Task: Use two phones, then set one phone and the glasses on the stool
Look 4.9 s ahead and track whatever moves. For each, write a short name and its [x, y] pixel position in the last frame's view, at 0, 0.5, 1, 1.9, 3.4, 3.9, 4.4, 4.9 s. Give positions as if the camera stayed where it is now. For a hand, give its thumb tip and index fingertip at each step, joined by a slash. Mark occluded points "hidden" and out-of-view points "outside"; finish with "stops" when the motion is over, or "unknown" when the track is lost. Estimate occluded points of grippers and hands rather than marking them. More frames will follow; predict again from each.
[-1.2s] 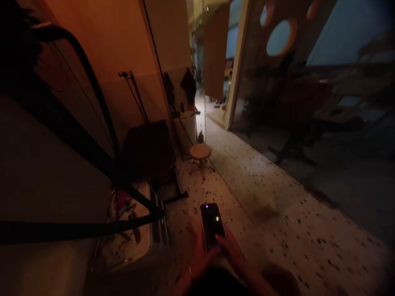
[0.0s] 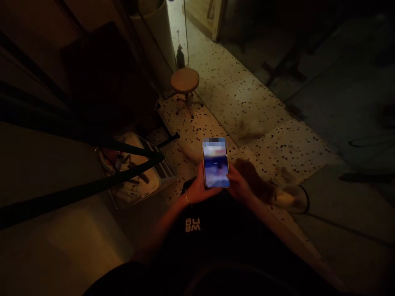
dark full-screen smartphone: [215, 164] [226, 167] [233, 167] stops
left hand: [222, 189]/[212, 164] [234, 194]/[218, 163] [240, 192]/[224, 164] [241, 192]/[222, 160] [243, 193]/[224, 164] stops
right hand: [224, 175]/[219, 163] [233, 178]/[227, 165] [232, 167]/[229, 163] [234, 170]/[229, 160] [236, 172]/[229, 160] [234, 175]/[229, 161] [232, 178]/[229, 163] [232, 181]/[229, 163]

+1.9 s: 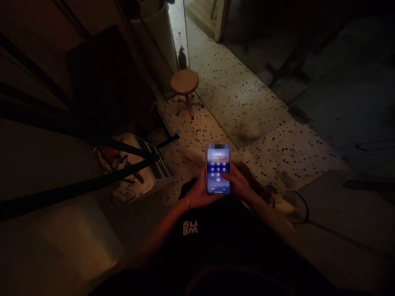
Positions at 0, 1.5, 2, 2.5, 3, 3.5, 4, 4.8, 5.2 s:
right hand: [220, 174]/[218, 163] [221, 176]/[218, 164] [218, 179]/[217, 165] [216, 183]/[217, 166] [216, 185]/[217, 167] [219, 176]/[217, 165] [219, 176]/[217, 165] [217, 179]/[217, 165] [217, 180]/[217, 167]

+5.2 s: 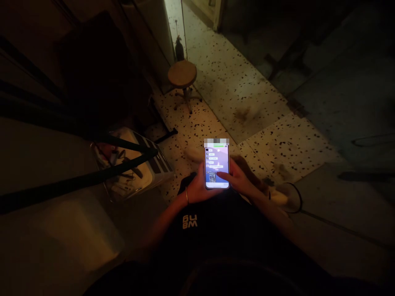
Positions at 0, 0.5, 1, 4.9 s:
dark full-screen smartphone: [217, 164] [217, 165] [229, 171] hidden
left hand: [223, 192]/[209, 161] [223, 191]/[210, 163] [226, 195]/[223, 166] [186, 255]/[176, 247]
right hand: [216, 172]/[216, 160] [216, 172]/[217, 159] [226, 177]/[231, 166] unknown

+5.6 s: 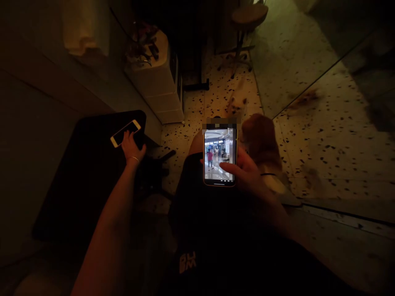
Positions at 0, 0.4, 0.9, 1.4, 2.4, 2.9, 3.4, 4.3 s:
dark full-screen smartphone: [219, 155] [218, 154] [205, 154] [198, 155] [202, 153] [200, 158] stops
left hand: [145, 144]/[132, 132] [139, 142]/[130, 136] [135, 142]/[131, 152] [123, 141]/[129, 151] [117, 141]/[134, 149] [121, 141]/[135, 149] [120, 140]/[136, 149] [118, 137]/[135, 149]
right hand: [218, 162]/[219, 147] [218, 165]/[219, 148] [203, 162]/[207, 147] [195, 163]/[201, 148] [200, 159]/[204, 147] [200, 165]/[202, 153] [198, 166]/[201, 155] [198, 168]/[201, 155]

